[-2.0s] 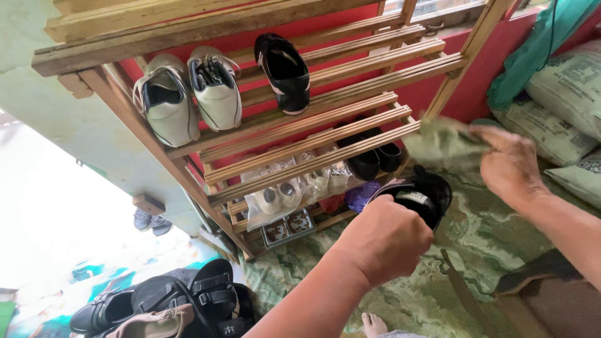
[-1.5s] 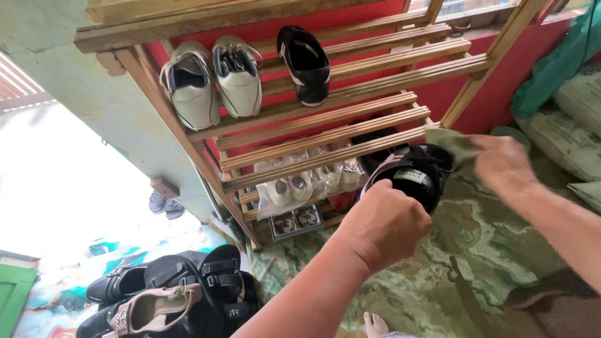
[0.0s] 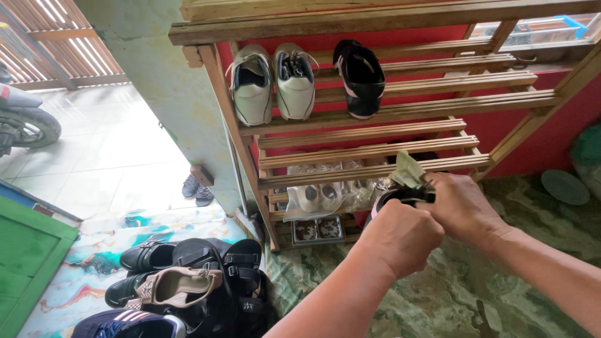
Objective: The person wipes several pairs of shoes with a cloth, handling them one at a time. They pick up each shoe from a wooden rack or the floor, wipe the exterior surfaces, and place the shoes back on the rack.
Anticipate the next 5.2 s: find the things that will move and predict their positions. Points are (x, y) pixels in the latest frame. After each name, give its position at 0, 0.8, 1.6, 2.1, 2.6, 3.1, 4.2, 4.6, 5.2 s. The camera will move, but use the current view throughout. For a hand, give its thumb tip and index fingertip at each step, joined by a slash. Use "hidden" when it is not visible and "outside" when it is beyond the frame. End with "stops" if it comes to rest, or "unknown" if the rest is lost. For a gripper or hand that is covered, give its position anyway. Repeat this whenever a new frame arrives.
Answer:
black sneaker with pink stripes: (402, 199) (403, 246) (397, 192) (416, 181) (414, 226) (427, 227) (448, 261) (454, 219) (443, 194)
olive green cloth: (409, 173) (386, 174) (435, 197) hidden hidden hidden hidden hidden hidden
left hand: (415, 248)/(416, 247) (376, 205)/(375, 208) (406, 198)/(375, 162) (416, 203)/(391, 158) (391, 187)/(394, 196) (429, 200)/(430, 194) (433, 215)/(436, 214) (484, 291)/(450, 190) (430, 224)/(424, 187)
right hand: (418, 202)/(425, 190) (403, 199)/(408, 184) (421, 202)/(413, 206) (413, 200)/(407, 197) (408, 221)/(397, 218) (421, 223)/(409, 222) (408, 198)/(398, 194) (434, 198)/(423, 193) (434, 175)/(423, 183)

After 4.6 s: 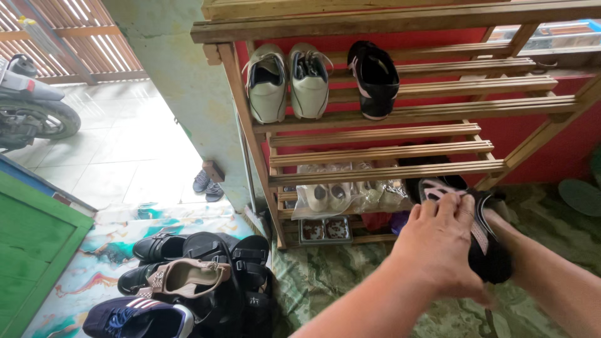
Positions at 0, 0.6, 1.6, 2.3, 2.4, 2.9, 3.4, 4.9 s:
black sneaker with pink stripes: (465, 225) (455, 200) (431, 249) (444, 236) (432, 231) (431, 198) (427, 224) (452, 250)
olive green cloth: hidden hidden hidden (474, 221) (504, 184) (517, 244) (450, 178) hidden
left hand: (494, 297)/(462, 195) (442, 229)/(436, 191) (428, 255)/(422, 225) (446, 259)/(425, 214) (436, 249)/(410, 209) (424, 201)/(394, 175) (430, 232)/(411, 193) (432, 249)/(454, 219)
right hand: (444, 204)/(433, 199) (445, 180)/(434, 188) (413, 252)/(416, 251) (466, 208)/(461, 211) (504, 179)/(481, 170) (503, 231)/(486, 212) (461, 209)/(446, 189) (431, 242)/(424, 237)

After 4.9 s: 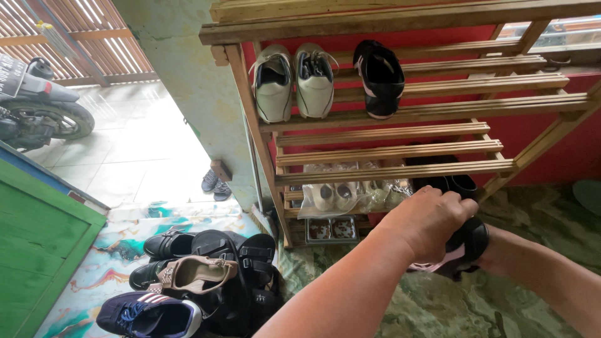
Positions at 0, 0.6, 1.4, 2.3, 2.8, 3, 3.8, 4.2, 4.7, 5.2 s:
black sneaker with pink stripes: (458, 246) (459, 243) (441, 220) (488, 244) (484, 225) (480, 204) (422, 164) (419, 174) (411, 179) (393, 176)
olive green cloth: hidden hidden (468, 228) hidden hidden (484, 151) (494, 186) (517, 231) (464, 178) (427, 164)
left hand: (438, 245)/(460, 215) (440, 250)/(444, 222) (438, 230)/(439, 195) (460, 246)/(482, 215) (458, 241)/(465, 197) (462, 230)/(457, 178) (419, 166)/(372, 152) (408, 165)/(366, 165) (395, 161)/(360, 182) (392, 169)/(371, 185)
right hand: (437, 238)/(431, 233) (433, 255)/(420, 243) (454, 215)/(447, 217) (511, 208)/(499, 197) (501, 217)/(491, 205) (498, 180)/(493, 166) (521, 184)/(518, 165) (515, 196)/(508, 190) (482, 205)/(471, 190) (453, 205)/(436, 181)

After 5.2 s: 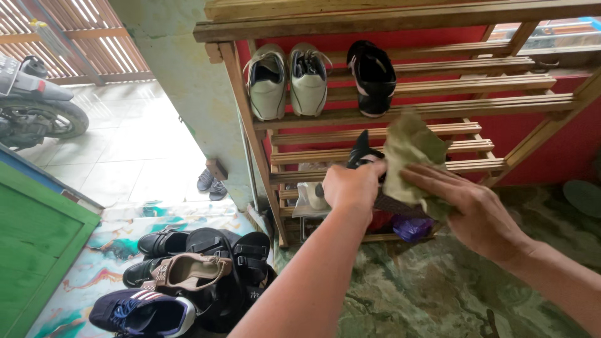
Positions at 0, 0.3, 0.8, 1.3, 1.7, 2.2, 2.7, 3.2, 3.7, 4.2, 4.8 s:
black sneaker with pink stripes: (380, 174) (400, 187) (402, 191) (424, 209) (424, 202) (409, 203) (420, 162) (427, 181) (425, 149) (436, 140) (434, 140)
olive green cloth: (413, 161) (477, 189) (445, 171) (421, 179) (449, 148) (420, 139) (470, 152) (420, 142) (539, 96) (528, 121) (564, 121)
left hand: (379, 167)/(359, 183) (376, 167)/(350, 185) (382, 168)/(350, 183) (404, 167)/(378, 174) (425, 165)/(399, 167) (425, 173)/(398, 153) (429, 181)/(400, 141) (429, 194)/(408, 172) (419, 168)/(403, 146) (423, 158)/(410, 135) (428, 159)/(409, 135)
right hand: (437, 202)/(421, 178) (489, 182)/(486, 165) (464, 185)/(445, 178) (430, 193)/(418, 166) (441, 155)/(432, 160) (440, 148)/(434, 133) (470, 134)/(454, 142) (427, 161)/(420, 170) (462, 131)/(457, 134) (468, 141)/(464, 143) (490, 106)/(492, 111)

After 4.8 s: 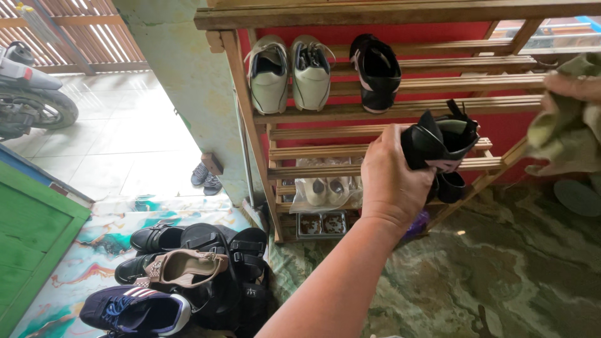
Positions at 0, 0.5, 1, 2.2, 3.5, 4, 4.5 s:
black sneaker with pink stripes: (439, 141) (433, 154) (423, 219) (446, 131) (476, 109) (464, 123) (429, 188)
olive green cloth: (568, 122) (482, 179) (478, 219) (480, 196) (514, 194) (497, 198) (495, 190)
left hand: (433, 161)/(414, 136) (440, 177)/(418, 144) (449, 237)/(433, 196) (431, 211)/(439, 190) (450, 203)/(469, 191) (445, 213)/(449, 207) (451, 242)/(446, 217)
right hand: (494, 107)/(495, 112) (449, 164)/(444, 169) (444, 205)/(446, 214) (460, 192)/(478, 193) (494, 180)/(513, 182) (491, 192)/(499, 187) (469, 188)/(472, 181)

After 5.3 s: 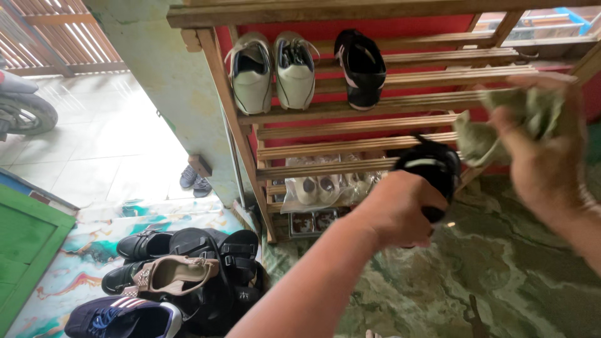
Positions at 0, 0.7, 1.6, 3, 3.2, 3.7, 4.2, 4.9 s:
black sneaker with pink stripes: (427, 177) (445, 194) (381, 174) (342, 56) (338, 49) (336, 50) (335, 54) (338, 56)
black sneaker with pink stripes: (361, 69) (361, 69) (361, 69) (395, 68) (394, 67) (397, 63) (382, 62) (380, 60)
olive green cloth: (507, 124) (510, 173) (450, 150) (423, 120) (422, 119) (416, 119) (389, 114) (394, 113)
left hand: (423, 235)/(445, 206) (412, 241)/(432, 246) (389, 240)/(401, 234) (358, 102)/(364, 97) (353, 85)/(356, 77) (343, 96)/(346, 71) (342, 89)/(347, 70) (353, 92)/(353, 69)
right hand: (508, 115)/(524, 98) (529, 172)/(516, 153) (427, 137)/(436, 87) (395, 95)/(415, 74) (394, 91)/(414, 75) (391, 100)/(416, 70) (369, 95)/(393, 73) (367, 98)/(382, 70)

